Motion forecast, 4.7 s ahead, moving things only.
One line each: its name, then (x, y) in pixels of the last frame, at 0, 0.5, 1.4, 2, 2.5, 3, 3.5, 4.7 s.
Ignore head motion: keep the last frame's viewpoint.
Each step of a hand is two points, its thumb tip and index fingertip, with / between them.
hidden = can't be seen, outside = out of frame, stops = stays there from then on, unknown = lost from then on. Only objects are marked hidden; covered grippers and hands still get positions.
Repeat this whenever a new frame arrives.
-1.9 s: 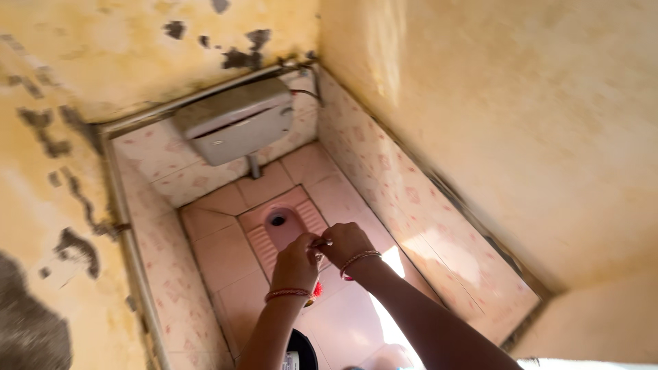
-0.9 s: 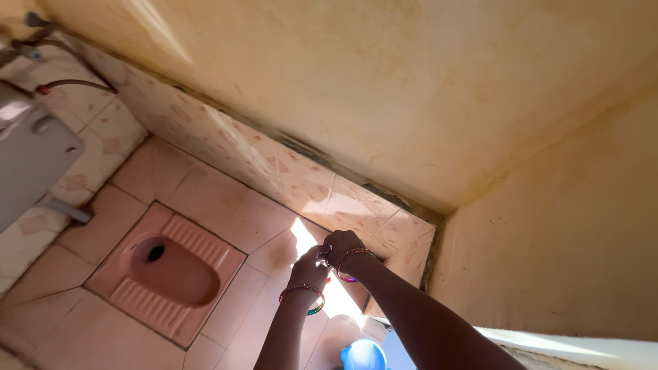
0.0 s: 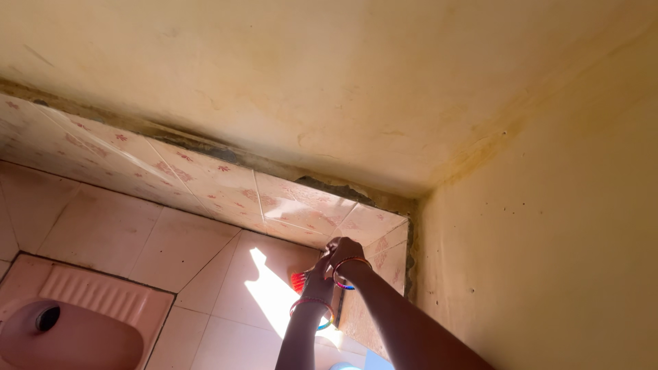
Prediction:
toilet brush with red bristles: (302, 279) (323, 271) (348, 269) stops
left hand: (331, 279)/(333, 253) (312, 290)/(311, 264) outside outside outside outside unknown
right hand: (332, 255)/(330, 247) (333, 255)/(335, 233) outside/(105, 350) outside outside outside unknown

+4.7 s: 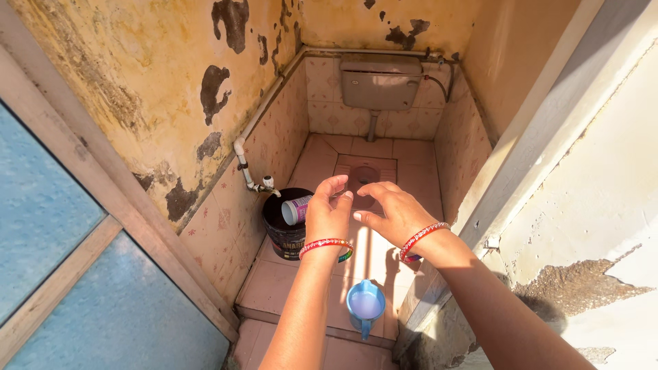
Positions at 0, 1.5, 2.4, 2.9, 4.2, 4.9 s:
blue plastic mug: (365, 304) (365, 304) (367, 299) (363, 315) (351, 349) (352, 350)
left hand: (350, 193)/(345, 177) (325, 277)/(328, 267) (355, 298)/(350, 279) (343, 311)/(349, 291) (340, 333)/(351, 324) (334, 339)/(350, 322)
right hand: (359, 217)/(363, 192) (346, 280)/(341, 272) (359, 304)/(362, 307) (354, 322)/(353, 323) outside outside

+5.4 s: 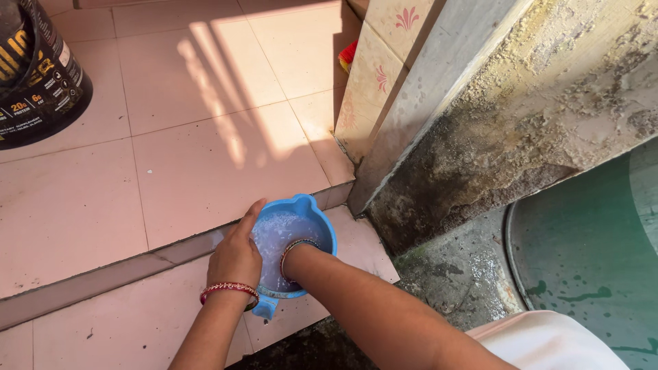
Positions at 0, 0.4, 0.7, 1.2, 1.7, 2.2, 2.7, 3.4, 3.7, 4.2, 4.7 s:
blue plastic mug: (289, 248) (288, 247) (289, 248) (292, 247) (295, 247) (294, 249) (294, 249) (293, 240) (294, 242) (295, 237) (260, 225)
left hand: (248, 239)/(263, 199) (243, 239)/(260, 197) (246, 240)/(261, 200) (249, 242)/(263, 200) (248, 239)/(266, 200) (246, 244)/(264, 202) (247, 246)/(262, 204) (247, 245)/(252, 203) (250, 246)/(248, 208) (255, 243)/(239, 213) (200, 226)/(203, 195)
right hand: (295, 278)/(297, 273) (294, 279)/(297, 273) (295, 278)/(297, 272) (284, 272)/(286, 265) (296, 278)/(300, 271) (291, 282)/(295, 274) (284, 277)/(289, 268) (287, 279)/(291, 267) (281, 269)/(286, 258) (287, 279)/(293, 266) (276, 258)/(281, 244)

